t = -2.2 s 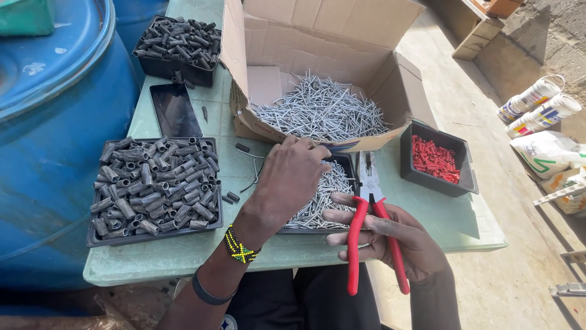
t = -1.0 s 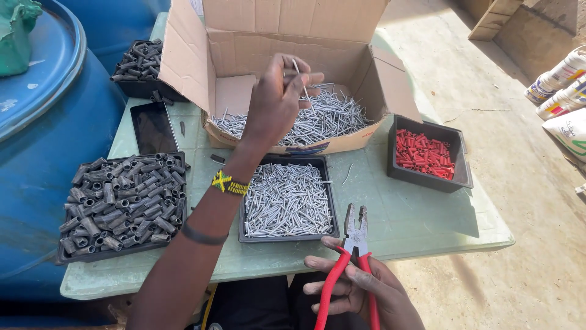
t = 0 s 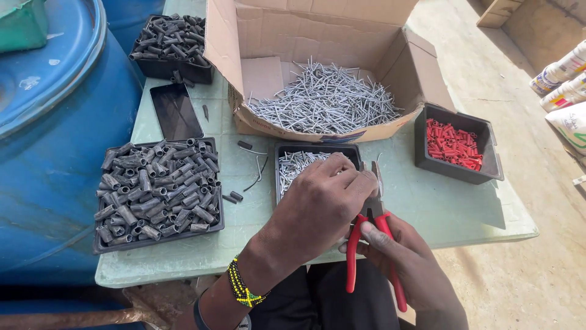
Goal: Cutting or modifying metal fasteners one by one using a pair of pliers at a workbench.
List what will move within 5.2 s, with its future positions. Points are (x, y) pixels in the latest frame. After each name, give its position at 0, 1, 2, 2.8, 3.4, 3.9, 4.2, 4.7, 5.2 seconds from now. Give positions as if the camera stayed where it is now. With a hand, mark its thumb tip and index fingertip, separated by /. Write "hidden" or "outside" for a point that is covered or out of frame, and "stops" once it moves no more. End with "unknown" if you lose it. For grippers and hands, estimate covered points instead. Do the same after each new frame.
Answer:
red-handled pliers: (372, 205) (429, 116) (386, 128) (390, 123) (406, 125) (370, 157) (362, 152) (361, 158) (373, 174)
left hand: (357, 191)/(364, 192) (372, 160)/(388, 193) (359, 144)/(364, 187) (354, 136)/(359, 164) (378, 148)/(369, 183) (357, 141)/(340, 153) (341, 132)/(341, 158) (339, 136)/(341, 159) (332, 137)/(339, 131)
right hand: (364, 223)/(344, 220) (410, 130)/(397, 101) (359, 138)/(348, 137) (371, 126)/(353, 139) (391, 133)/(372, 146) (360, 175)/(360, 195) (362, 171)/(366, 194) (354, 174)/(338, 190) (381, 197)/(337, 184)

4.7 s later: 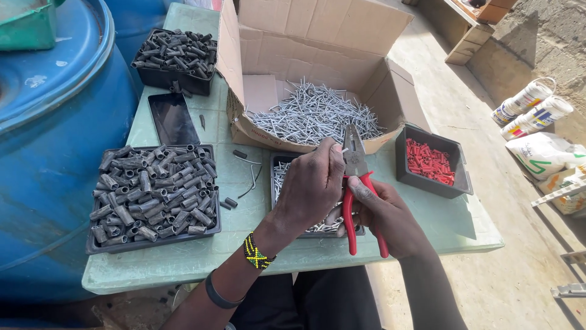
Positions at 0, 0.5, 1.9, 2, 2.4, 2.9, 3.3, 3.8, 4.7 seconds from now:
red-handled pliers: (355, 165) (367, 179) (393, 179) (397, 179) (411, 183) (408, 189) (373, 195) (359, 193) (357, 200)
thin gray metal wire piece: hidden hidden hidden hidden hidden (320, 76) (364, 157) (353, 184) hidden
left hand: (338, 144)/(337, 166) (330, 146)/(335, 141) (328, 126)/(324, 131) (328, 103)/(323, 112) (303, 97)/(302, 96) (316, 63)/(314, 69) (360, 141)/(354, 141) (356, 167)/(354, 171) (348, 179)/(349, 185)
right hand: (349, 179)/(333, 194) (374, 198)/(334, 188) (397, 201)/(364, 195) (400, 202)/(365, 195) (413, 207)/(374, 196) (406, 214)/(369, 190) (384, 220)/(351, 211) (364, 208)/(340, 210) (376, 226)/(338, 216)

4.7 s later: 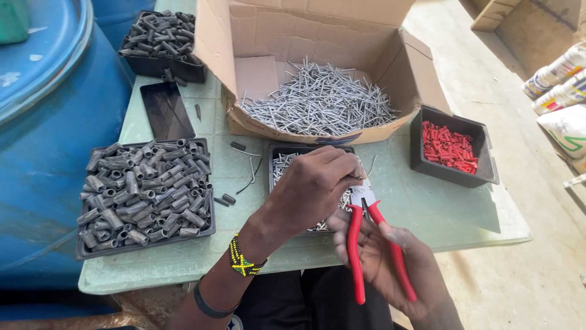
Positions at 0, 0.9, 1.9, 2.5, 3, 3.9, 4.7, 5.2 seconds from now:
red-handled pliers: (363, 197) (353, 199) (357, 206) (366, 208) (374, 192) stops
thin gray metal wire piece: hidden hidden hidden (366, 194) (362, 178) (365, 178) (367, 180) (360, 177)
left hand: (352, 173)/(353, 181) (350, 173)/(349, 181) (352, 185)/(350, 191) (357, 190)/(354, 195) (349, 178)/(351, 178) (193, 107)/(154, 96) (185, 101)/(142, 72) (330, 150)/(303, 149)
right hand: (384, 228)/(342, 214) (355, 242)/(318, 230) (338, 240)/(326, 249) (347, 240)/(340, 251) (362, 225)/(357, 243) (367, 229)/(360, 244) (367, 231)/(359, 246) (370, 224)/(353, 235)

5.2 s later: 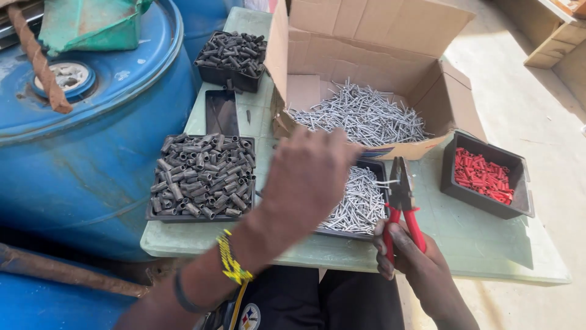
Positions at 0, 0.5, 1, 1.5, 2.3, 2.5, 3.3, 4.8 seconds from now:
red-handled pliers: (400, 198) (404, 201) (399, 200) (404, 202) (388, 194) (387, 196) (387, 201) (394, 202)
left hand: (361, 151)/(337, 150) (372, 201)/(379, 198) (370, 204)/(378, 197) (380, 201)/(386, 197) (369, 176)/(370, 190) (371, 173)/(362, 188) (371, 201)/(364, 198) (375, 210)/(371, 196)
right hand: (391, 226)/(374, 235) (393, 219)/(379, 252) (390, 217)/(372, 256) (390, 220)/(374, 242) (385, 216)/(353, 229) (386, 219)/(350, 219) (387, 228)/(356, 225) (372, 228)/(368, 252)

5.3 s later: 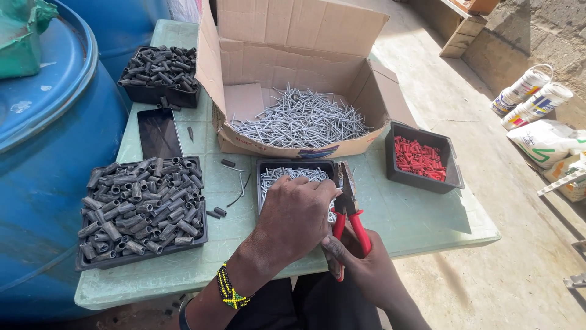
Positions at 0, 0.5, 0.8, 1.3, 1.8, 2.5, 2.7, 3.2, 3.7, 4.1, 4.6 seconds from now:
red-handled pliers: (345, 203) (339, 200) (340, 198) (343, 200) (339, 202) (332, 201) (331, 209) (328, 200) (329, 205) stops
thin gray metal wire piece: (339, 190) (333, 188) (329, 182) (328, 181) (327, 180) (321, 186) hidden hidden hidden hidden hidden
left hand: (332, 194)/(323, 204) (322, 192)/(319, 202) (322, 184)/(312, 198) (316, 178)/(304, 194) (321, 185)/(307, 198) (311, 192)/(306, 201) (295, 204)/(299, 214) (315, 191)/(304, 199) (313, 202)/(296, 212) (297, 203)/(302, 206) (304, 212)/(305, 212)
right hand: (322, 237)/(331, 257) (331, 223)/(318, 247) (334, 222)/(325, 248) (348, 228)/(314, 220) (337, 235)/(312, 232) (333, 231)/(323, 230) (336, 238)/(327, 235) (338, 229)/(311, 222) (338, 230)/(323, 247) (335, 232)/(322, 241) (334, 235)/(318, 241)

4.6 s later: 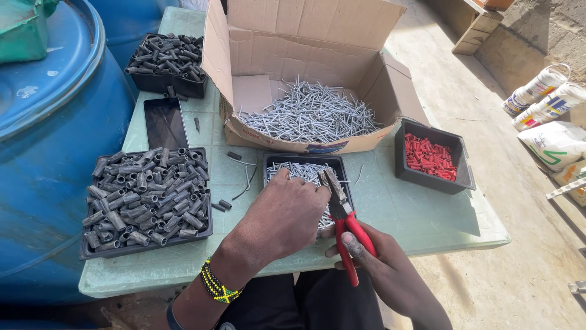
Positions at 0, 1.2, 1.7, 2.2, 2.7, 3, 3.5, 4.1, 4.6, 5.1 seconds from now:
red-handled pliers: (340, 207) (351, 196) (340, 187) (345, 193) (343, 191) (352, 190) (348, 198) (354, 201) (360, 201) (343, 196)
thin gray metal wire piece: hidden hidden hidden hidden hidden hidden hidden (326, 77) (331, 144) (331, 151)
left hand: (312, 209)/(312, 209) (336, 195)/(325, 202) (328, 182)/(316, 194) (330, 182)/(317, 199) (321, 167)/(311, 184) (309, 150)/(307, 155) (305, 94)/(312, 99) (317, 78)/(317, 80) (330, 132)/(332, 126) (316, 163)/(318, 161)
right hand: (342, 234)/(326, 239) (327, 232)/(335, 249) (334, 210)/(316, 230) (344, 216)/(315, 224) (345, 211)/(316, 210) (353, 212)/(320, 213) (355, 221)/(321, 214) (360, 222)/(324, 220) (367, 227)/(330, 217) (346, 220)/(319, 208)

